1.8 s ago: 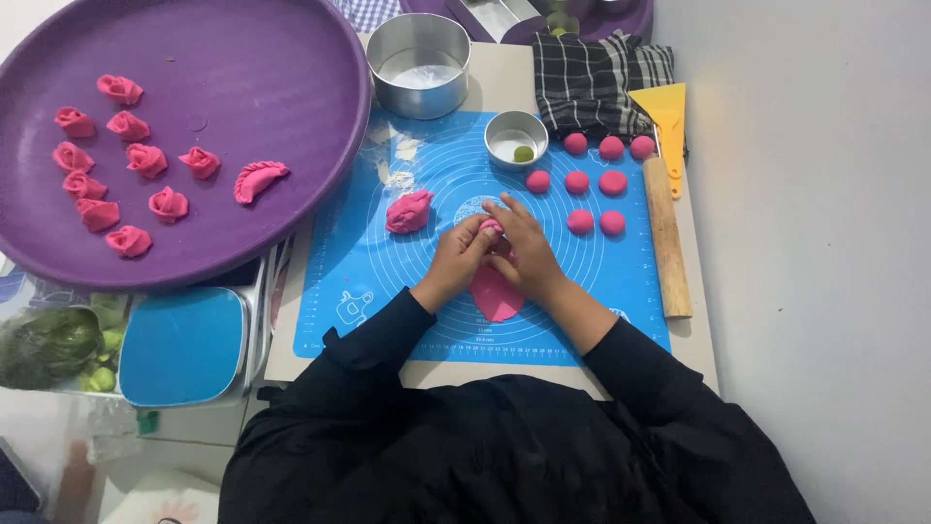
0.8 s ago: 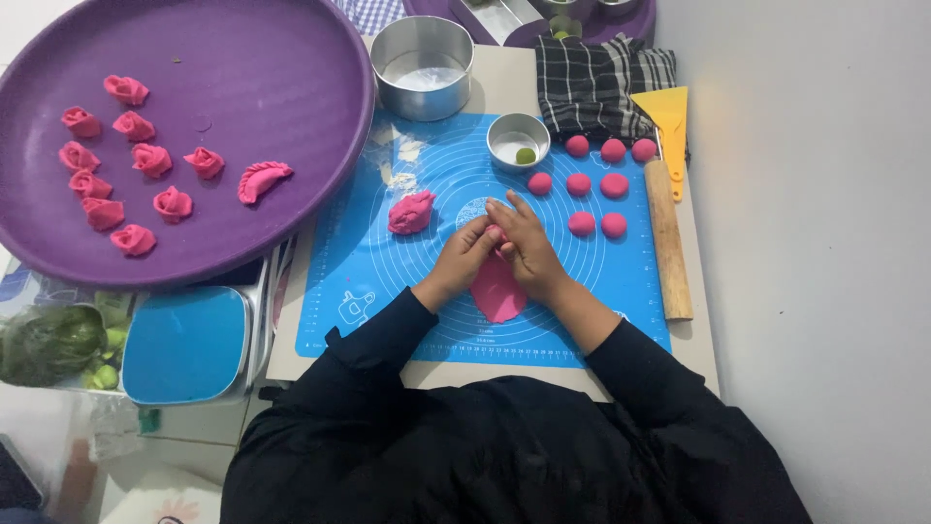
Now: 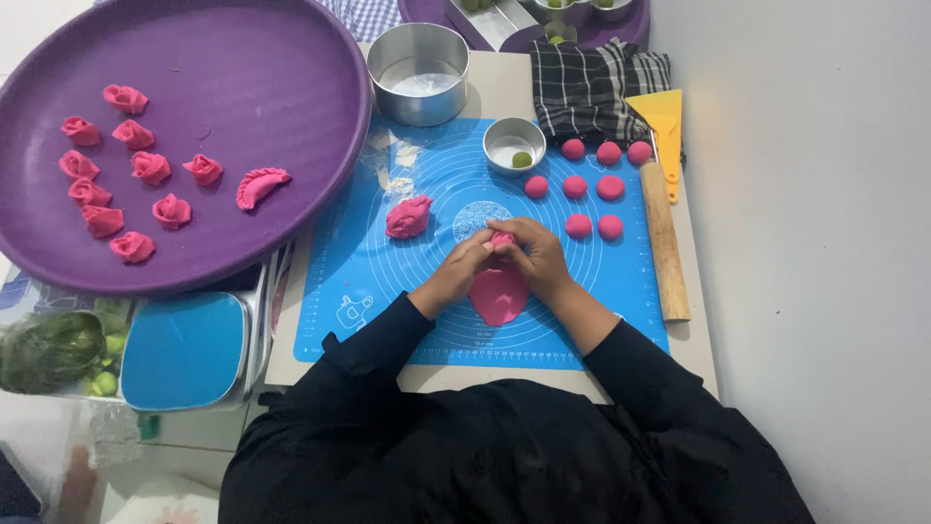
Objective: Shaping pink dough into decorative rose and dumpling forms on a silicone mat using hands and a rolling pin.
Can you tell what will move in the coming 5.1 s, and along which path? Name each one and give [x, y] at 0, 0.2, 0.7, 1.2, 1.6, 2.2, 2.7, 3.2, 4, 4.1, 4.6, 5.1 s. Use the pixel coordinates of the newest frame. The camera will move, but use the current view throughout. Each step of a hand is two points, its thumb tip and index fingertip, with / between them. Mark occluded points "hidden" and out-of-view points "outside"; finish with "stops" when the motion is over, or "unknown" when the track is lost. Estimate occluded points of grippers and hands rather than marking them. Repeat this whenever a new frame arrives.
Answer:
left hand: [492, 243]/[509, 242] [500, 242]/[516, 243] [484, 228]/[497, 221] [497, 240]/[511, 216] [515, 236]/[524, 227] [506, 212]/[526, 215] [516, 245]/[511, 226] [517, 243]/[507, 220] [514, 231]/[510, 226] [514, 232]/[509, 227] [519, 245]/[496, 224] [525, 246]/[530, 216]
right hand: [492, 247]/[488, 221] [504, 248]/[489, 221] [478, 252]/[482, 209] [494, 248]/[498, 224] [500, 237]/[509, 231] [495, 244]/[509, 210] [499, 241]/[508, 226] [501, 235]/[508, 227] [518, 225]/[520, 220] [518, 226]/[513, 220] [521, 243]/[500, 237] [522, 224]/[511, 253]

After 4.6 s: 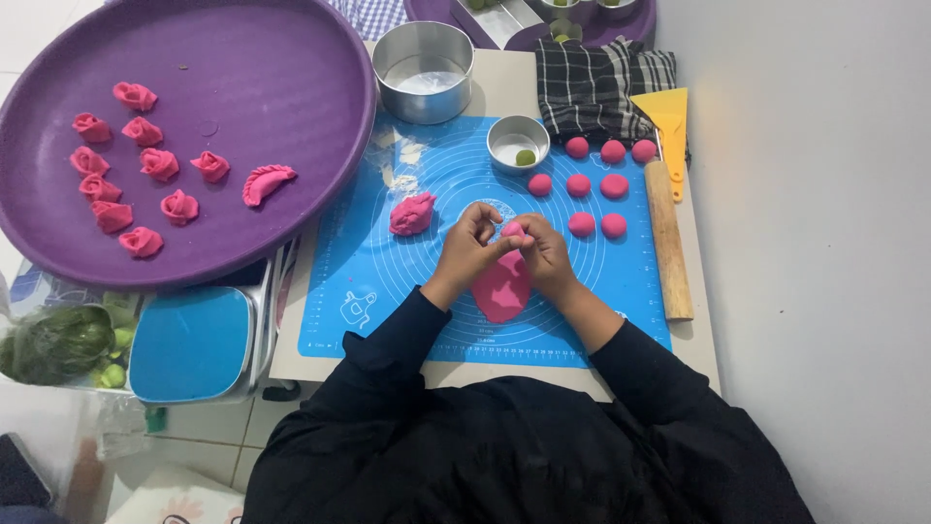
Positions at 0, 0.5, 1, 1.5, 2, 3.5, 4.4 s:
small pink dough piece: [512, 231] [510, 234] [502, 222] [519, 231] [500, 225] [491, 234] [518, 223]
left hand: [522, 242]/[499, 221] [528, 242]/[532, 212] [506, 221]/[521, 204] [525, 240]/[533, 212] [490, 212]/[508, 215] [497, 245]/[498, 200] [516, 225]/[520, 218]
right hand: [523, 239]/[503, 233] [525, 221]/[514, 249] [502, 229]/[497, 249] [530, 228]/[513, 251] [506, 235]/[501, 255] [485, 255]/[485, 218] [519, 234]/[516, 215]

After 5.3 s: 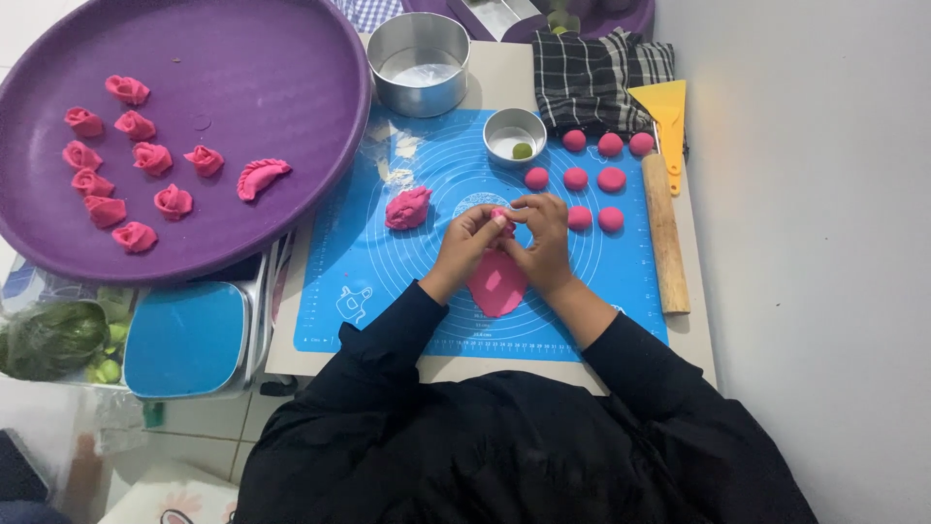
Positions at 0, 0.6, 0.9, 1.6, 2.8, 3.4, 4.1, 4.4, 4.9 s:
right hand: [489, 236]/[504, 214] [502, 236]/[504, 209] [506, 229]/[511, 219] [486, 256]/[500, 219] [487, 247]/[496, 204] [504, 243]/[506, 216] [492, 247]/[497, 198] [519, 235]/[507, 192] [484, 254]/[494, 194]

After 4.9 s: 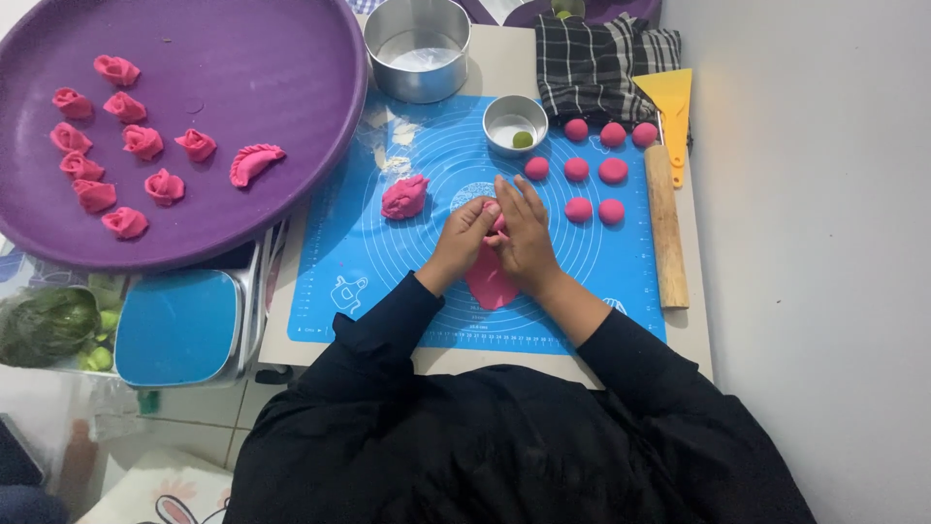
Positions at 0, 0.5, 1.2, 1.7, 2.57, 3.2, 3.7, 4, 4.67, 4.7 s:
left hand: [491, 205]/[502, 209] [509, 213]/[513, 220] [510, 215]/[515, 197] [504, 205]/[505, 214] [515, 220]/[508, 233] [518, 229]/[520, 221] [515, 224]/[518, 232] [513, 213]/[515, 237] [495, 200]/[502, 216] [496, 201]/[502, 217]
right hand: [481, 246]/[493, 184] [496, 227]/[494, 185] [490, 223]/[508, 199] [486, 226]/[500, 205] [489, 230]/[493, 206] [494, 226]/[499, 211] [489, 234]/[496, 214] [488, 229]/[494, 210] [505, 238]/[496, 201] [505, 239]/[497, 201]

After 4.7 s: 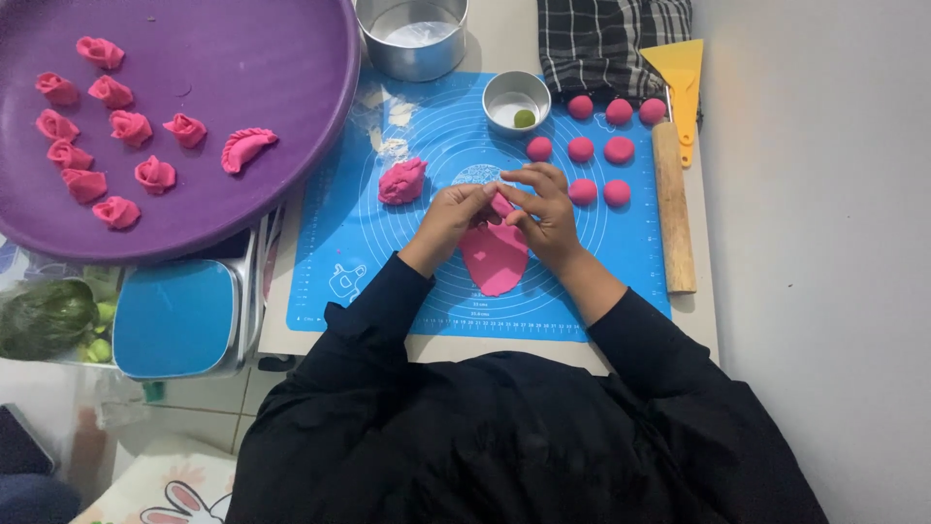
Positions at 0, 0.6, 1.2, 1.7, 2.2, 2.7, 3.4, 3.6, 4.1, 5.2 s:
small pink dough piece: [502, 205] [505, 208] [492, 242] [493, 249] [493, 247] [493, 247] hidden hidden hidden hidden
flat pink dough wrapper: [495, 256] [495, 256] [493, 256] [491, 259] [488, 258] [487, 257] [496, 253] [498, 253] [505, 244] [515, 234]
left hand: [496, 184]/[503, 201] [466, 176]/[468, 176] [481, 229]/[479, 219] [493, 220]/[494, 219] [492, 230]/[499, 213] [484, 226]/[504, 206] [490, 232]/[520, 207] [504, 242]/[528, 201] [504, 224]/[525, 186] [520, 231]/[525, 220]
right hand: [506, 224]/[498, 185] [501, 214]/[503, 201] [493, 247]/[489, 238] [495, 257]/[497, 248] [502, 296]/[500, 276] [502, 298]/[499, 288] [503, 239]/[502, 236] [505, 236]/[505, 232] [512, 227]/[517, 227] [522, 216]/[525, 224]

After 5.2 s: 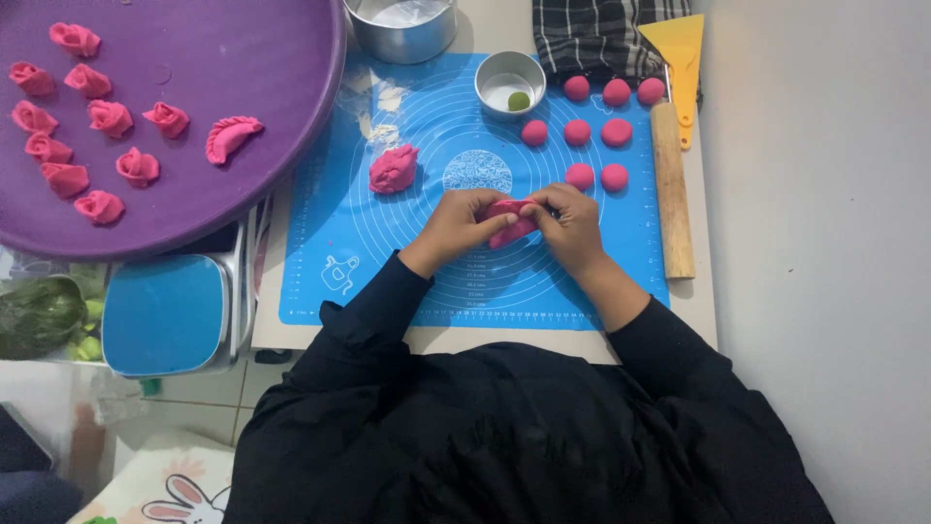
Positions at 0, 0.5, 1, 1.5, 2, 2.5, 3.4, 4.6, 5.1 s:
flat pink dough wrapper: [511, 223] [511, 209] [515, 204] [512, 204] [519, 209] [519, 212] [528, 202] [526, 207] [528, 233]
left hand: [516, 219]/[521, 207] [508, 200]/[515, 199] [508, 197]/[515, 194] [507, 194]/[514, 193] [513, 211]/[517, 190] [519, 207]/[520, 195] [519, 214]/[520, 187] [535, 222]/[538, 193] [541, 236]/[537, 230]
right hand: [518, 203]/[521, 211] [522, 195]/[522, 185] [541, 191]/[534, 163] [534, 187]/[533, 196] [528, 196]/[531, 203] [515, 202]/[517, 203] [536, 187]/[531, 181] [545, 186]/[539, 185] [528, 193]/[530, 201]

